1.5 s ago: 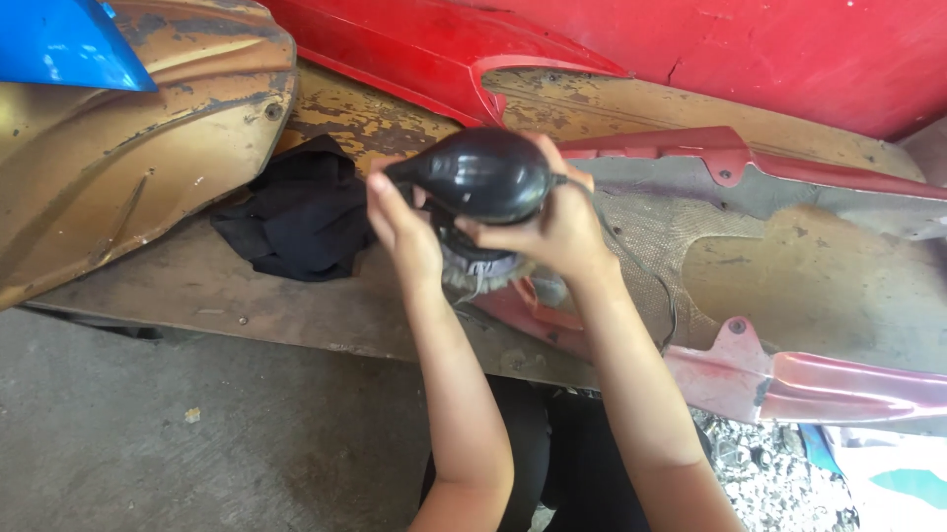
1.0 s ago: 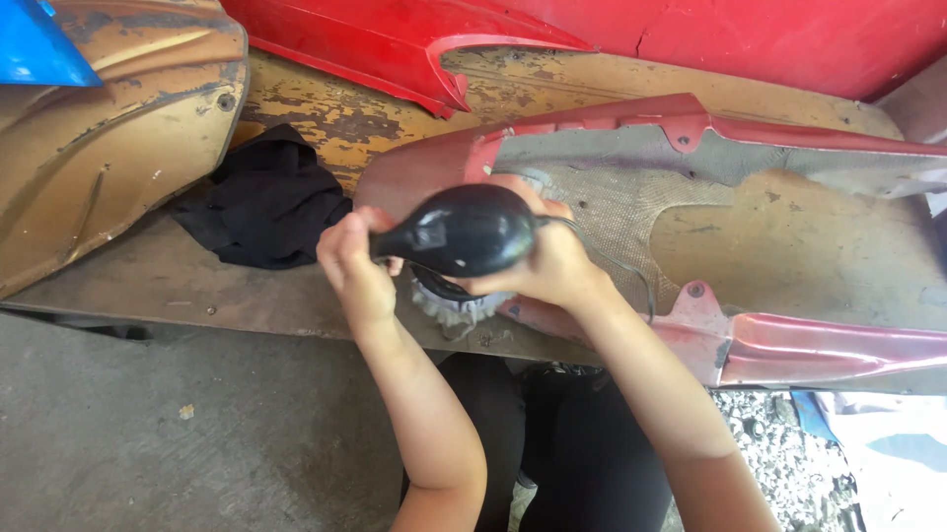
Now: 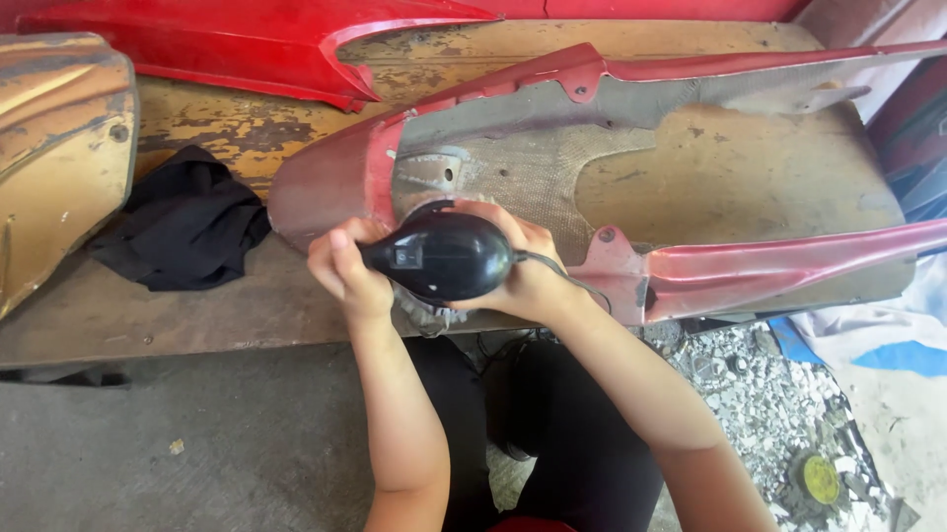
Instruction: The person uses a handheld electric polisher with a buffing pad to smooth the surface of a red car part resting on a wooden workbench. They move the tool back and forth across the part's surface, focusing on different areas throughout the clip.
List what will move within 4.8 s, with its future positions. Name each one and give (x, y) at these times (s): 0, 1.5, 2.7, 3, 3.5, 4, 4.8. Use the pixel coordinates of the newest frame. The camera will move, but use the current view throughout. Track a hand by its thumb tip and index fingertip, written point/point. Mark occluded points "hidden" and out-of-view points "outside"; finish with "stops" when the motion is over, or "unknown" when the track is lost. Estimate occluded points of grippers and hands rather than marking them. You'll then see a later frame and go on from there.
black electric polisher: (441, 259) (639, 333) (670, 292) (599, 168) (602, 182) (537, 196) (571, 188)
left hand: (336, 233)/(376, 247) (559, 287)/(545, 306) (598, 244)/(577, 270) (509, 137)/(516, 176) (568, 175)/(566, 213) (470, 212)/(493, 233) (529, 190)/(520, 226)
right hand: (445, 304)/(458, 209) (607, 357)/(658, 299) (647, 325)/(711, 254) (594, 207)/(614, 110) (605, 223)/(577, 167) (548, 212)/(519, 158) (579, 209)/(561, 161)

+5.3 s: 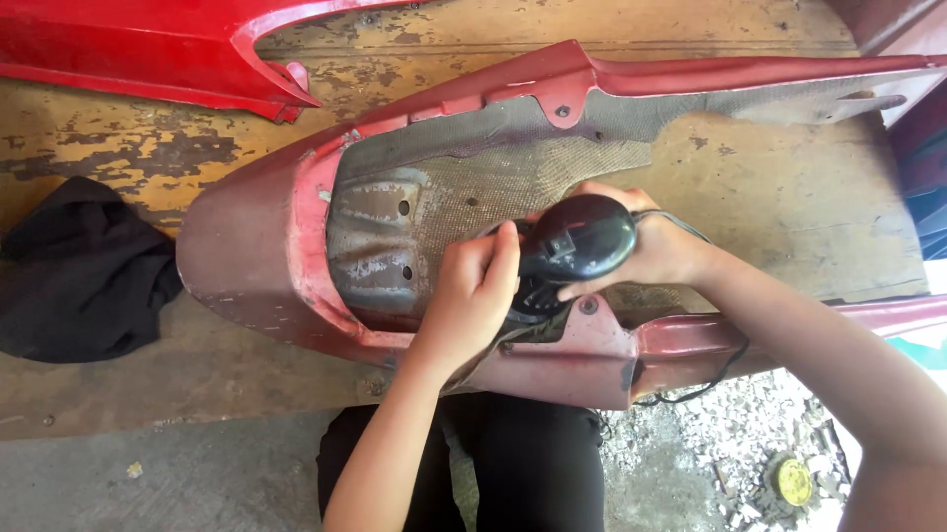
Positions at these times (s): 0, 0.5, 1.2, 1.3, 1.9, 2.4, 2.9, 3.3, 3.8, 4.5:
black electric polisher: (567, 251) (572, 255) (576, 255) (576, 242) (558, 229) (537, 231) (504, 222) (505, 208) (500, 216) (451, 208)
left hand: (512, 233)/(507, 283) (509, 241)/(524, 278) (519, 242)/(518, 284) (520, 230)/(518, 269) (510, 215)/(511, 250) (476, 214)/(488, 240) (435, 207)/(451, 222) (444, 194)/(459, 209) (434, 201)/(449, 224) (400, 210)/(417, 212)
right hand: (567, 305)/(548, 230) (579, 300)/(555, 231) (580, 298)/(563, 231) (576, 292)/(560, 220) (556, 277)/(545, 203) (533, 277)/(524, 206) (508, 267)/(496, 197) (505, 255)/(497, 182) (498, 266)/(483, 195) (460, 242)/(444, 169)

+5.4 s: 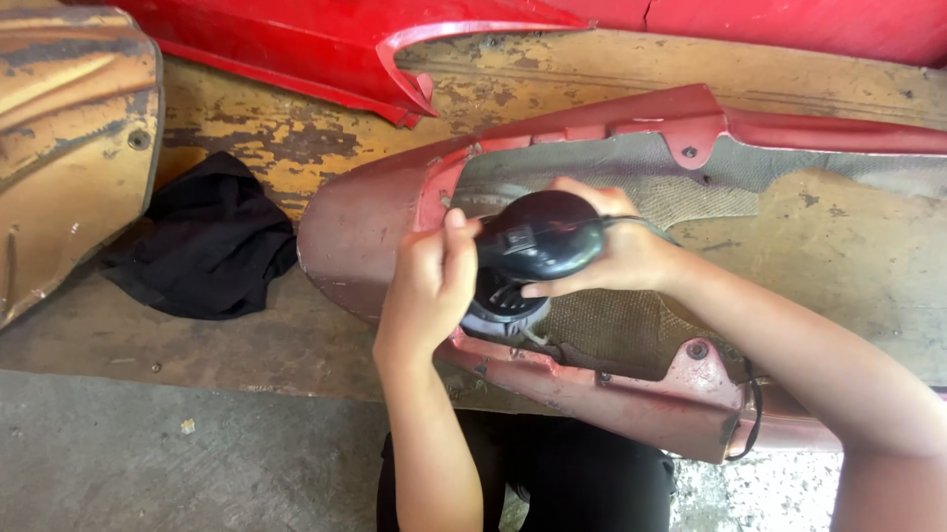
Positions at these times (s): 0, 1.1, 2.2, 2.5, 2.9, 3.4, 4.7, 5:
black electric polisher: (530, 253) (556, 233) (601, 207) (626, 198) (656, 221) (673, 213) (669, 241) (657, 302)
left hand: (459, 218)/(479, 236) (481, 205)/(497, 209) (544, 167)/(552, 177) (572, 172)/(576, 181) (611, 174)/(602, 191) (629, 143)/(625, 161) (617, 168)/(617, 188) (607, 234)/(610, 252)
right hand: (534, 298)/(526, 228) (556, 276)/(551, 203) (605, 251)/(607, 178) (631, 237)/(634, 159) (656, 260)/(677, 188) (675, 251)/(723, 188) (679, 279)/(715, 214) (668, 351)/(695, 286)

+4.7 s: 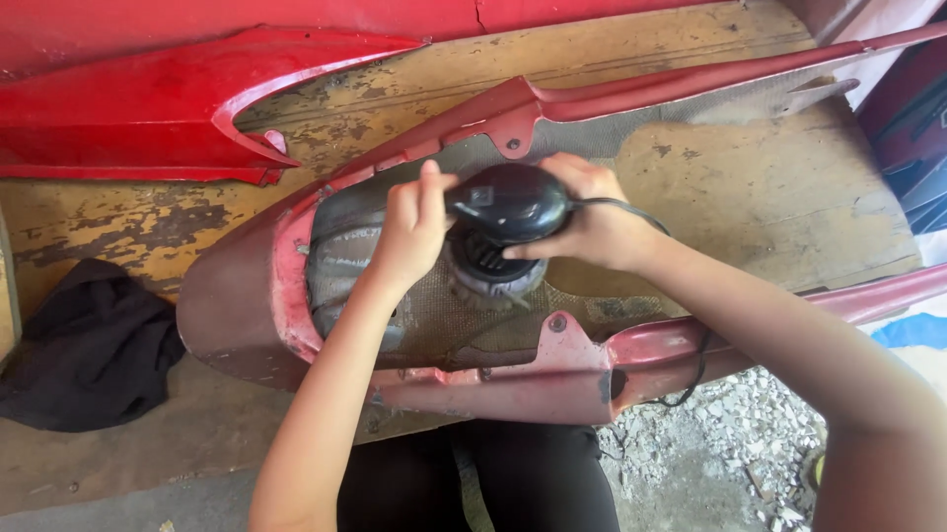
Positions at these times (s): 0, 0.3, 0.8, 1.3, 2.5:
black electric polisher: (505, 220) (502, 280) (498, 272) (586, 469) (660, 522)
left hand: (436, 167)/(458, 182) (435, 231)/(461, 244) (421, 240)/(445, 244) (456, 416)/(478, 435) (547, 529)/(539, 500)
right hand: (515, 253)/(528, 185) (520, 323)/(525, 257) (521, 314)/(520, 249) (599, 531)/(609, 433) (625, 528)/(682, 474)

